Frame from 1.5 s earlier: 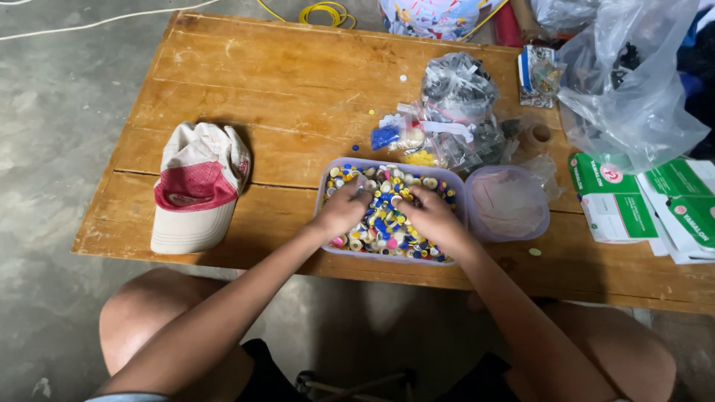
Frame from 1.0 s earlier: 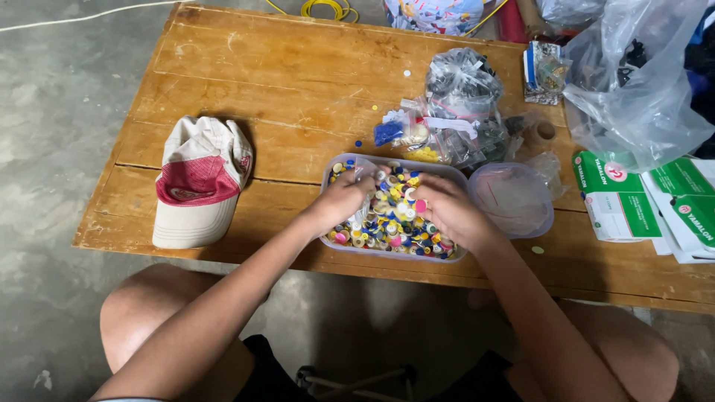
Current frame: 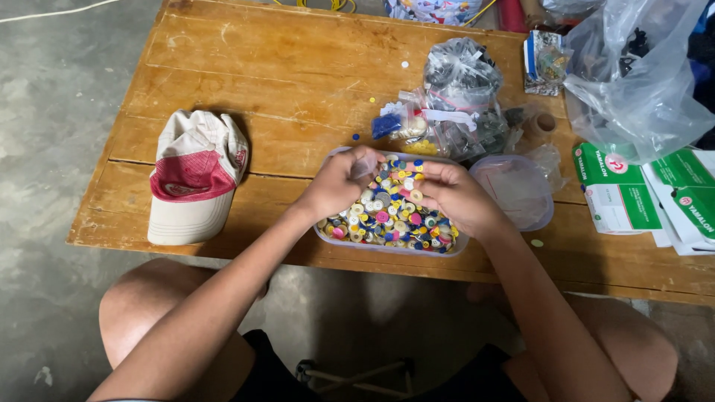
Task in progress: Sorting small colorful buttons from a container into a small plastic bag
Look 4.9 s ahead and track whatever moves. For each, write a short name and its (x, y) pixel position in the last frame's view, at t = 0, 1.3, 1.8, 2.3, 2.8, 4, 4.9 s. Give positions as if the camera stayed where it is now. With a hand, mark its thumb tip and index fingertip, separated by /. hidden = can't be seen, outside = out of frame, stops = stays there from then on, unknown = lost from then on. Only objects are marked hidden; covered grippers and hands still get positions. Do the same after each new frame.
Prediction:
small clear plastic bag: (362, 166) (366, 200) (364, 179) (362, 168) (357, 164) (359, 179) (361, 191)
left hand: (370, 179)/(386, 163) (375, 202)/(360, 192) (378, 183)/(370, 196) (375, 174)/(374, 172) (373, 168)/(375, 167) (367, 193)/(368, 181) (370, 207)/(369, 195)
right hand: (417, 184)/(414, 165) (388, 203)/(416, 209) (403, 174)/(413, 189) (408, 167)/(402, 180) (401, 167)/(402, 176) (411, 208)/(398, 207) (394, 202)/(381, 200)

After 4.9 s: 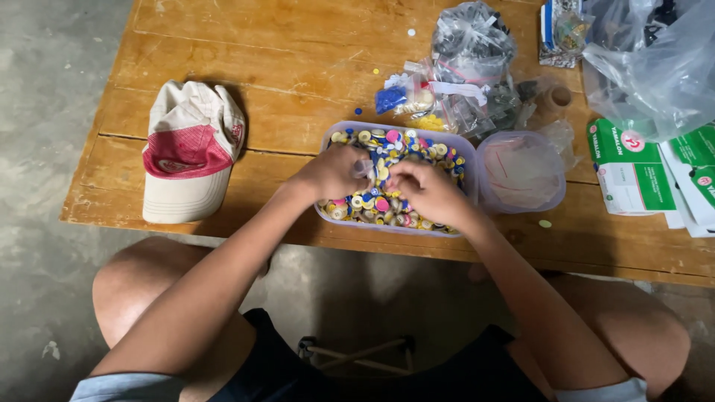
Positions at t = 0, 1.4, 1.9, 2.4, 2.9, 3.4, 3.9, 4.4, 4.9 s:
small clear plastic bag: (362, 169) (360, 174) (373, 172) (382, 166) (360, 146) (360, 149) (369, 159) (369, 148) (372, 141)
left hand: (372, 185)/(371, 172) (367, 188)/(361, 181) (400, 189)/(393, 183) (406, 184)/(404, 177) (384, 148)/(373, 161) (374, 151)/(362, 148) (380, 158)/(371, 152) (388, 141)/(375, 134) (393, 136)/(386, 134)
right hand: (397, 180)/(383, 178) (389, 187)/(389, 184) (412, 162)/(411, 158) (410, 167)/(388, 149) (396, 188)/(386, 187) (424, 182)/(442, 170) (412, 163)/(414, 167) (406, 149)/(409, 153) (413, 145)/(406, 146)

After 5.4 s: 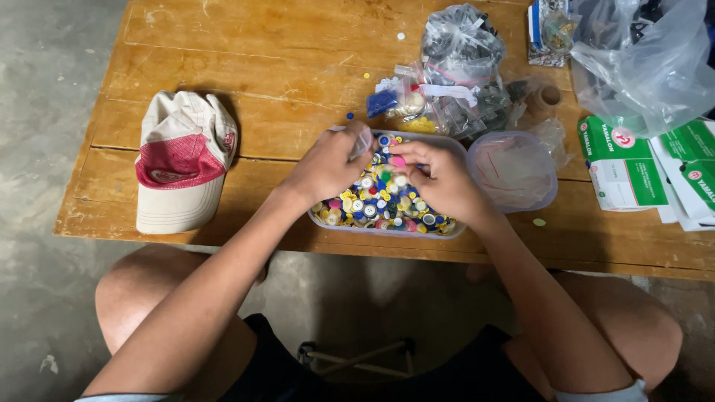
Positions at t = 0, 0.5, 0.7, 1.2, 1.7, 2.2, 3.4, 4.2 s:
small clear plastic bag: (361, 144) (376, 148) (387, 163) (365, 174) (365, 140) (363, 154) (366, 157) (378, 161)
left hand: (372, 152)/(370, 149) (386, 163)/(388, 164) (396, 173)/(397, 173) (372, 179)/(374, 176) (376, 148)/(375, 145) (371, 161)/(371, 157) (374, 167)/(371, 157) (382, 173)/(379, 164)
right hand: (405, 169)/(385, 146) (433, 164)/(420, 153) (440, 177)/(432, 154) (425, 182)/(421, 173) (402, 174)/(377, 156) (431, 173)/(422, 150) (443, 172)/(441, 162) (409, 171)/(403, 166)

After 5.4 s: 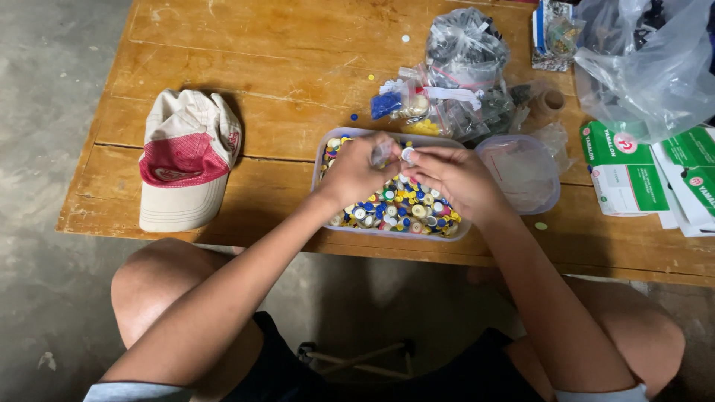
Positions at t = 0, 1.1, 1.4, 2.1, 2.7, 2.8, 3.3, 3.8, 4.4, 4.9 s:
small clear plastic bag: (381, 153) (390, 159) (392, 158) (390, 156) (374, 144) (375, 145) (368, 179) (380, 200) (381, 184) (378, 167)
pair of white buttons: (409, 155) (415, 141) (409, 148) (404, 152) hidden hidden hidden hidden hidden hidden
left hand: (401, 163)/(402, 158) (413, 161)/(401, 162) (418, 166)/(402, 163) (411, 172)/(397, 164) (389, 134)/(380, 157) (393, 141)/(380, 160) (387, 203)/(359, 181) (390, 223)/(377, 192) (387, 199)/(380, 175) (386, 183)/(385, 167)
right hand: (408, 156)/(404, 148) (420, 138)/(421, 129) (416, 146)/(416, 135) (412, 151)/(403, 140) (441, 169)/(435, 168) (444, 176)/(440, 171) (435, 194)/(440, 177) (387, 216)/(424, 188) (391, 203)/(414, 179) (390, 177)/(395, 179)

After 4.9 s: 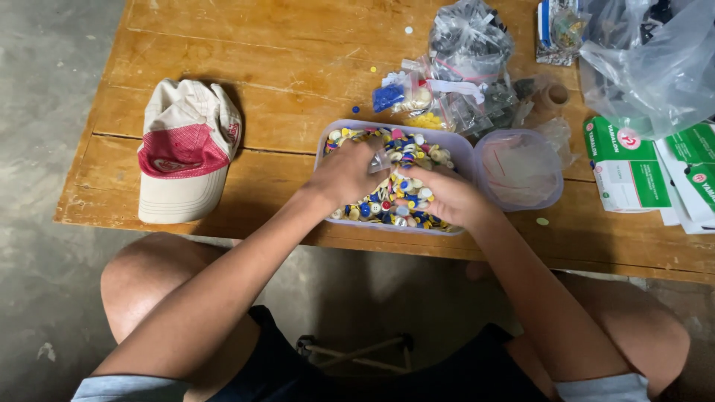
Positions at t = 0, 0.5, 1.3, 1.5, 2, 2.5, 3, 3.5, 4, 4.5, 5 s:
small clear plastic bag: (380, 160) (386, 169) (401, 206) (395, 189) (381, 153) (377, 143) (386, 157) (375, 144) (371, 153) (362, 195) (363, 192)
left hand: (388, 176)/(387, 160) (387, 182)/(400, 162) (388, 204)/(406, 201) (381, 193)/(398, 191) (384, 163)/(392, 154) (400, 153)/(401, 141) (407, 174)/(405, 164) (398, 153)/(387, 153) (385, 162)/(377, 167) (365, 214)/(353, 194) (366, 214)/(357, 200)
right hand: (392, 170)/(397, 172) (412, 141)/(394, 162) (413, 144)/(409, 152) (414, 144)/(409, 153) (411, 151)/(404, 156) (407, 157)/(407, 150) (407, 155)/(398, 147) (421, 153)/(412, 147) (380, 210)/(372, 177) (406, 187)/(403, 166) (398, 224)/(419, 155)

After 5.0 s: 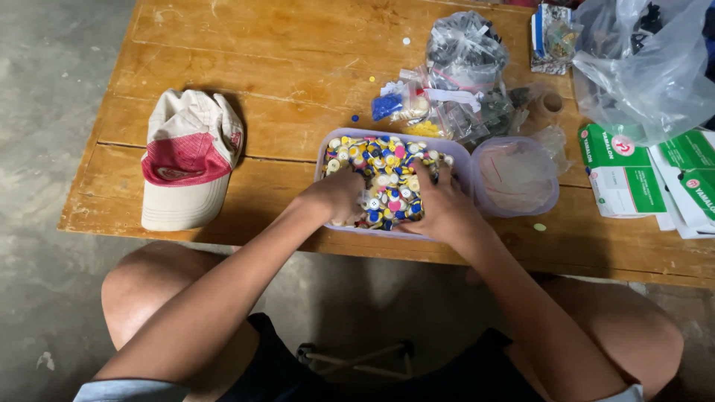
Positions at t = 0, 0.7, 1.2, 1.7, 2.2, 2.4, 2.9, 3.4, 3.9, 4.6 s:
small clear plastic bag: (362, 199) (381, 176) (374, 148) (366, 146) (361, 166) (363, 179) (359, 150) (371, 197) (364, 169) (371, 174)
left hand: (364, 220)/(356, 206) (394, 183)/(382, 190) (390, 135)/(375, 164) (373, 156)/(370, 165) (350, 170)/(348, 166) (359, 186)/(367, 179) (365, 168)/(369, 161) (363, 204)/(355, 170) (371, 171)/(355, 165) (385, 182)/(384, 183)
right hand: (396, 230)/(416, 162) (411, 192)/(415, 153) (413, 183)/(405, 167) (426, 172)/(418, 160) (438, 185)/(436, 182) (433, 180)/(429, 177) (416, 172)/(437, 155) (415, 173)/(442, 153) (420, 160)/(426, 154) (388, 188)/(392, 162)

